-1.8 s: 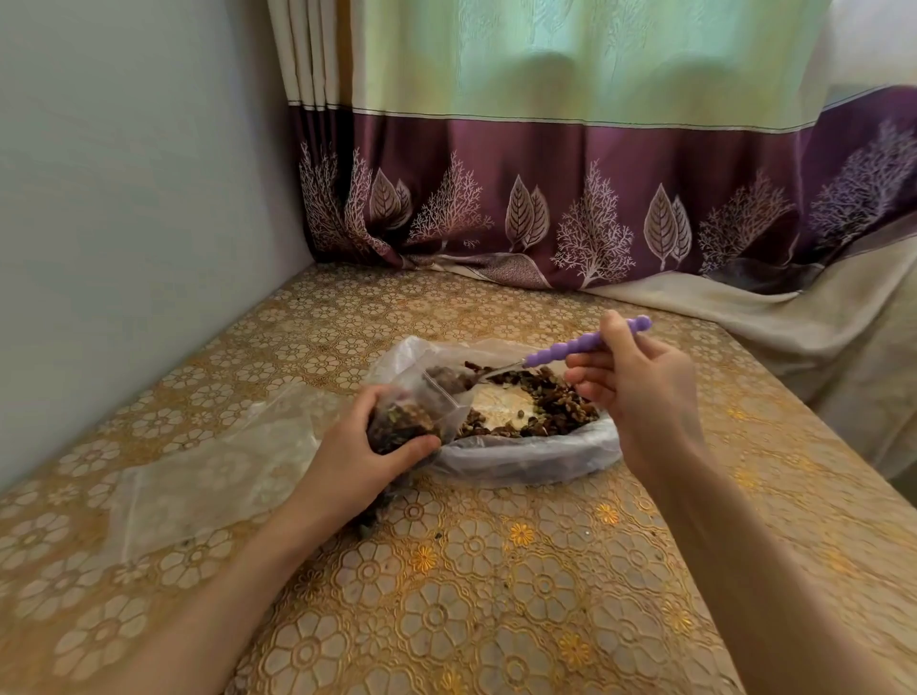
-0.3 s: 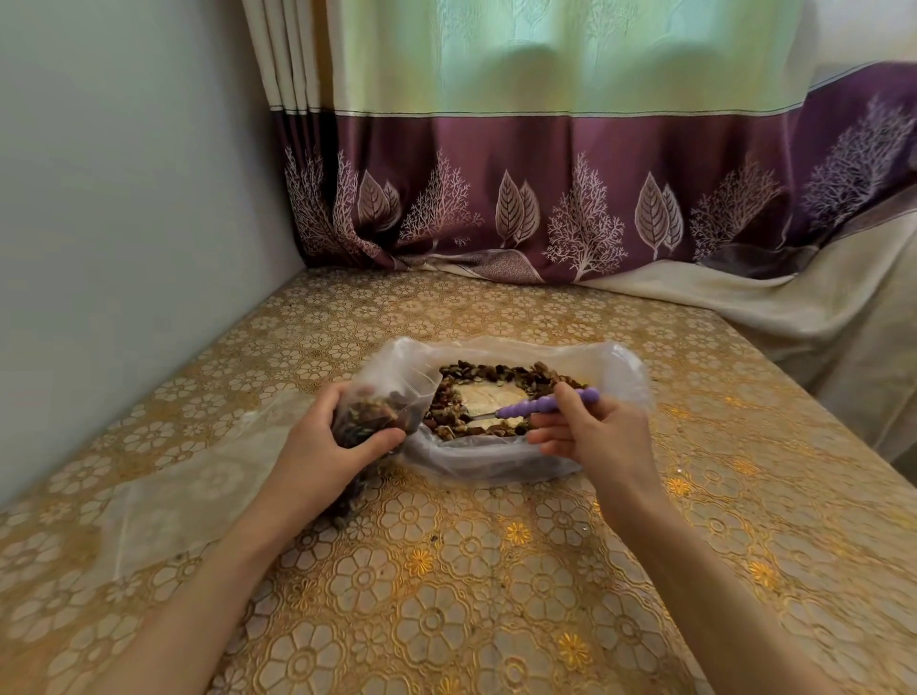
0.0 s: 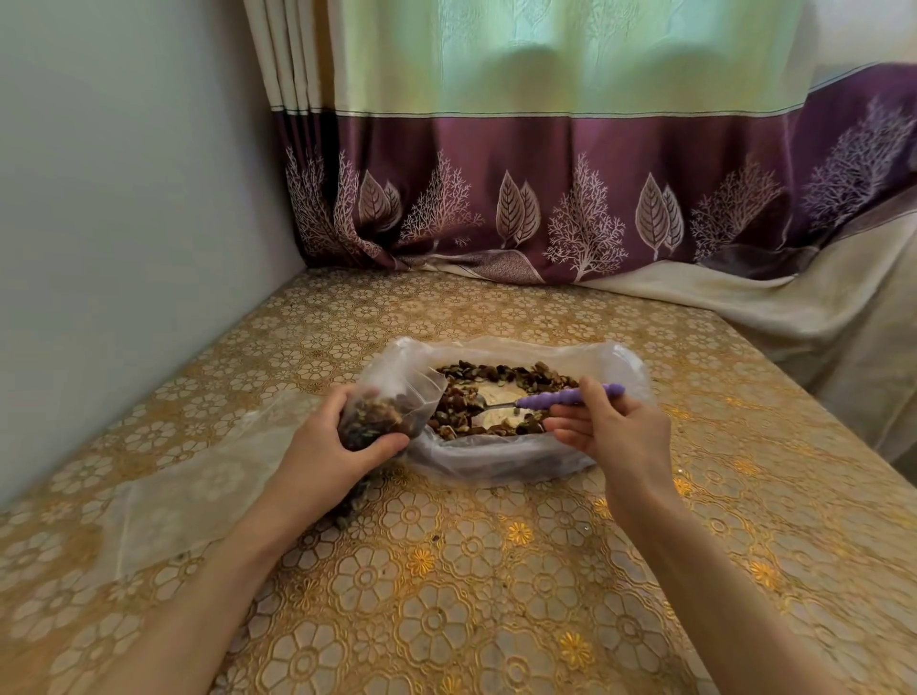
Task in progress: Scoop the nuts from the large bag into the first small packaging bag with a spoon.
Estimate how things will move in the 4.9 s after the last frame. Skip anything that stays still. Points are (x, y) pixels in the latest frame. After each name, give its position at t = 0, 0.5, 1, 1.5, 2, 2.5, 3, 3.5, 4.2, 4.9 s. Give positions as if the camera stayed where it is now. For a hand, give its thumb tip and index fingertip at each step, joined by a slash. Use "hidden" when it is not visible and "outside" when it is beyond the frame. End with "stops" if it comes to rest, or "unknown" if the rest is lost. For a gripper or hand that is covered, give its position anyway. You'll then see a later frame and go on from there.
spoon with purple handle: (536, 401) (538, 358) (462, 373) (527, 337) (543, 387) (506, 395) (530, 366) (472, 369) (538, 375) (502, 407)
small clear zip bag: (377, 427) (378, 427) (369, 429) (368, 426) (342, 416) (347, 418) (375, 424) (374, 429) (351, 426) (349, 427)
left hand: (413, 441)/(386, 390) (410, 438)/(387, 388) (407, 430)/(381, 388) (398, 420)/(371, 381) (374, 398)/(344, 370) (384, 404)/(344, 368) (413, 436)/(384, 378) (410, 432)/(375, 376) (379, 401)/(365, 378) (385, 405)/(352, 368)
right hand: (581, 371)/(547, 403) (597, 335)/(567, 357) (499, 355)/(476, 364) (581, 334)/(555, 341) (572, 356)/(551, 379) (532, 379)/(503, 405) (581, 352)/(558, 369) (517, 356)/(497, 359) (574, 350)/(546, 374) (538, 382)/(509, 407)

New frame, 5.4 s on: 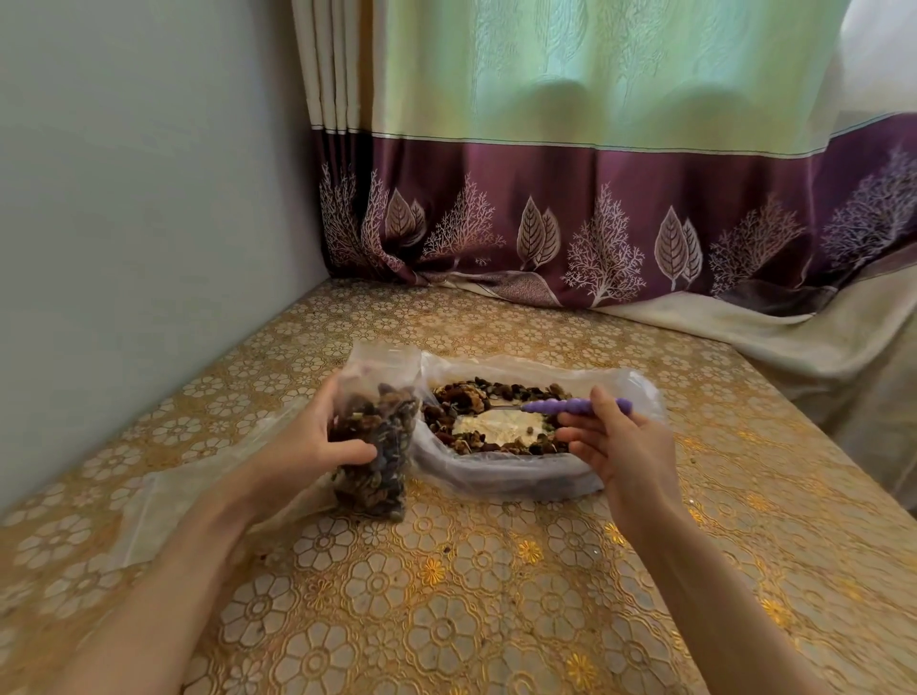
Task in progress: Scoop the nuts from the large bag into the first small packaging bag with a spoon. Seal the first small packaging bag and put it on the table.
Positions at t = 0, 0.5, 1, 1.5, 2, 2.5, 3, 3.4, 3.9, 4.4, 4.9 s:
spoon with purple handle: (540, 407) (539, 353) (473, 342) (490, 330) (577, 399) (538, 423) (553, 378) (484, 319) (526, 334) (550, 424) (555, 422)
small clear zip bag: (377, 433) (389, 437) (382, 439) (381, 435) (393, 439) (391, 433) (393, 429) (393, 431) (389, 433) (397, 434) (437, 457)
left hand: (388, 455)/(381, 369) (425, 463)/(404, 376) (412, 454)/(399, 382) (424, 460)/(410, 383) (428, 461)/(414, 370) (418, 473)/(407, 402) (409, 452)/(405, 403) (417, 441)/(408, 399) (414, 409)/(406, 391) (408, 400)/(412, 387) (444, 420)/(455, 418)
right hand: (596, 387)/(567, 407) (607, 330)/(576, 352) (548, 309)/(517, 331) (566, 313)/(537, 321) (628, 365)/(605, 387) (584, 387)/(563, 419) (613, 353)/(587, 376) (558, 283)/(529, 314) (604, 329)/(577, 338) (595, 420)/(594, 428) (589, 417)/(583, 415)

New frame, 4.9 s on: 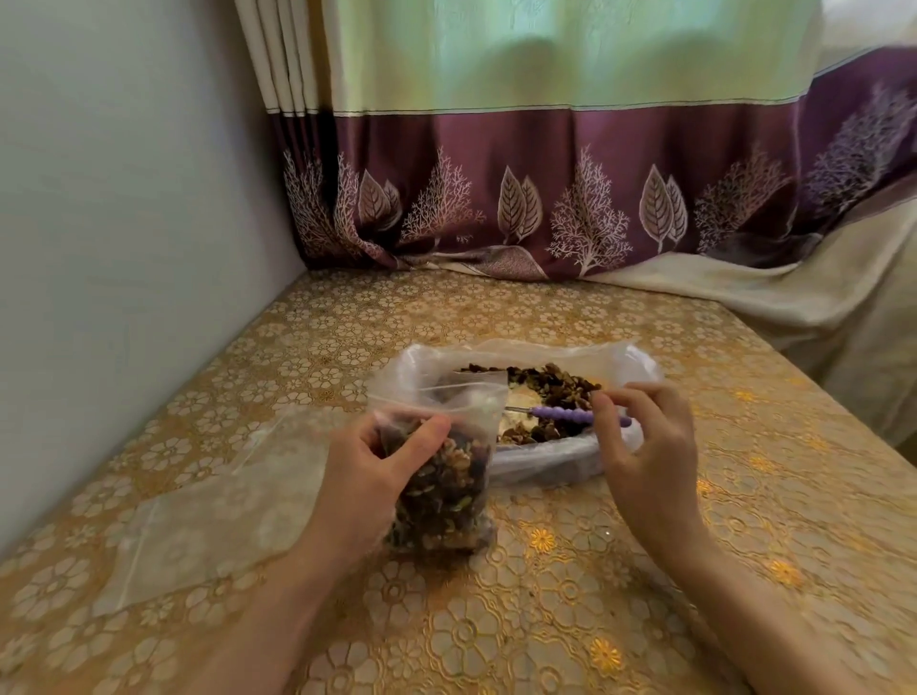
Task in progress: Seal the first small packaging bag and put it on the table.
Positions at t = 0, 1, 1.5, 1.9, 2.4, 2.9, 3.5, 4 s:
small clear zip bag: (441, 463) (513, 509) (509, 518) (507, 513) (509, 507) (509, 513) (511, 519) (514, 521)
left hand: (445, 427)/(455, 419) (476, 443)/(484, 439) (449, 439)/(471, 438) (450, 433)/(469, 433) (463, 434)/(474, 442) (477, 438)/(487, 437) (498, 444)/(496, 447) (513, 455)/(508, 449)
right hand: (591, 400)/(585, 398) (550, 436)/(523, 445) (559, 425)/(534, 429) (560, 423)/(538, 431) (547, 430)/(533, 435) (520, 437)/(516, 442) (507, 446)/(505, 446) (501, 449)/(501, 447)

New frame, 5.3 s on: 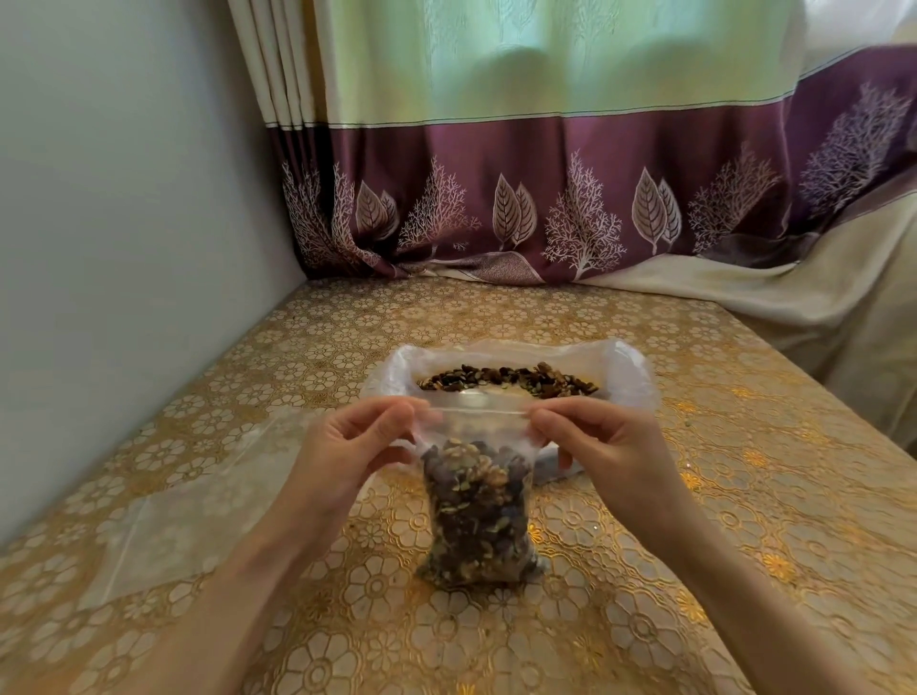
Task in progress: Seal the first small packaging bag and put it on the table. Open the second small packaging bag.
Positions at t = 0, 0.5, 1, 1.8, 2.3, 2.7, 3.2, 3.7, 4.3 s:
small clear zip bag: (479, 490) (471, 450) (565, 357) (731, 398) (735, 406) stops
small clear zip bag: (199, 524) (199, 524) (199, 524) (199, 524) (199, 524) (199, 524) (199, 524) (199, 524) (250, 508)
left hand: (421, 420)/(437, 409) (449, 457)/(438, 406) (426, 422)/(437, 397) (427, 464)/(430, 410) (390, 423)/(378, 379) (324, 486)/(303, 449) (376, 442)/(375, 447) (399, 407)/(414, 384) (296, 463)/(298, 468)
right hand: (535, 418)/(520, 409) (496, 440)/(500, 422) (545, 401)/(593, 319) (690, 384)/(754, 347) (445, 511)/(428, 455) (443, 514)/(422, 459) (445, 513)/(428, 460) (449, 508)/(431, 462) (455, 496)/(446, 455)

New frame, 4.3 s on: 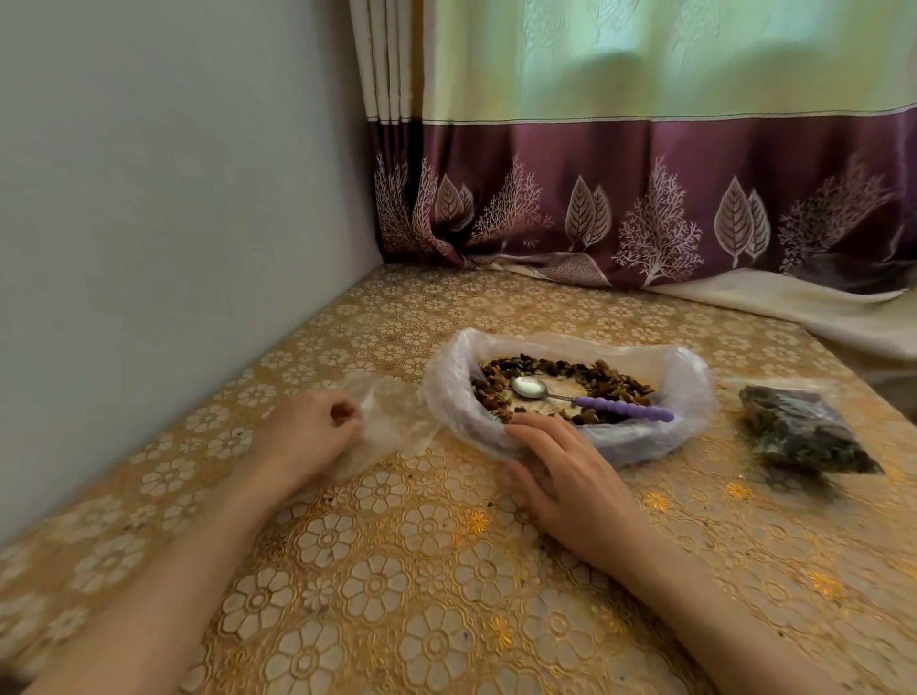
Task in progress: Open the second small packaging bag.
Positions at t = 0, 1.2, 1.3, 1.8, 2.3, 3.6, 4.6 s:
small clear zip bag: (334, 441) (444, 391) (447, 392) (453, 390) (442, 391) (401, 390) (430, 411)
left hand: (368, 417)/(369, 421) (490, 438)/(490, 417) (478, 429)/(489, 418) (478, 430)/(485, 426) (465, 427)/(471, 437) (462, 392)/(453, 399) (490, 476)/(483, 369)
right hand: (504, 464)/(500, 428) (476, 414)/(469, 428) (477, 413)/(469, 431) (476, 417)/(468, 434) (465, 427)/(463, 446) (475, 409)/(463, 398) (461, 429)/(466, 385)

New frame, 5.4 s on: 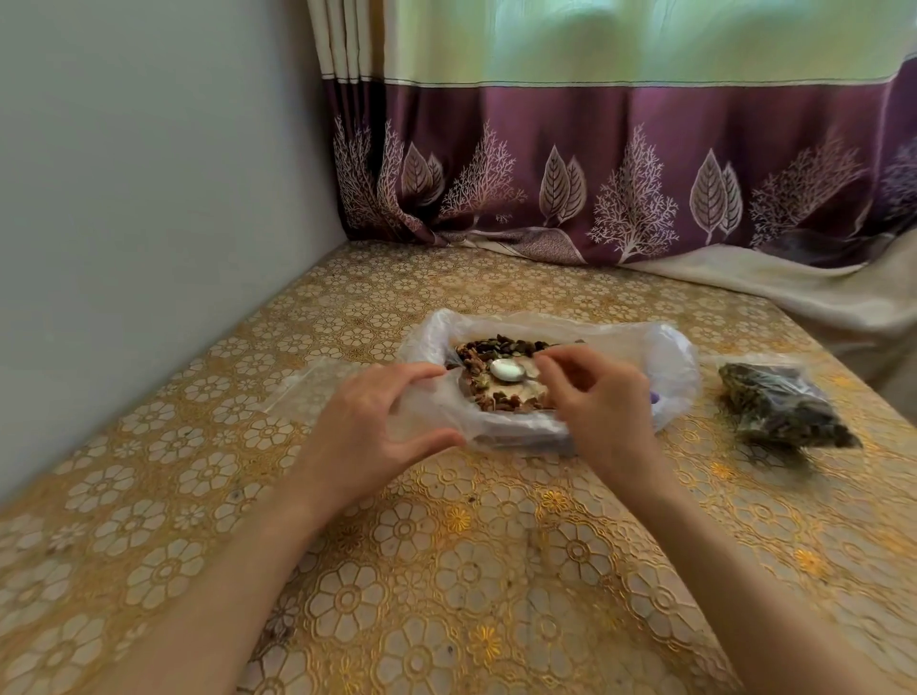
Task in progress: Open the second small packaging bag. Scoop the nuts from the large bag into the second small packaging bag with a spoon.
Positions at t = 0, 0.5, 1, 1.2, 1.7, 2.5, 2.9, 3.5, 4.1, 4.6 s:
spoon with purple handle: (570, 384) (572, 385) (656, 364) (670, 364) (644, 360) (561, 350) (487, 366) (649, 368) (663, 361) (648, 367)
left hand: (469, 446)/(451, 367) (469, 430)/(442, 351) (467, 433)/(443, 354) (468, 433)/(444, 354) (469, 436)/(450, 355) (446, 399)/(415, 347) (435, 393)/(408, 345) (449, 400)/(418, 346) (450, 405)/(417, 347) (467, 431)/(436, 354)
right hand: (533, 368)/(526, 356) (599, 384)/(619, 392) (709, 330)/(683, 354) (724, 327)/(695, 348) (678, 338)/(655, 354) (617, 324)/(594, 347) (528, 355)/(509, 356) (702, 341)/(679, 360) (693, 333)/(670, 350) (689, 356)/(666, 364)

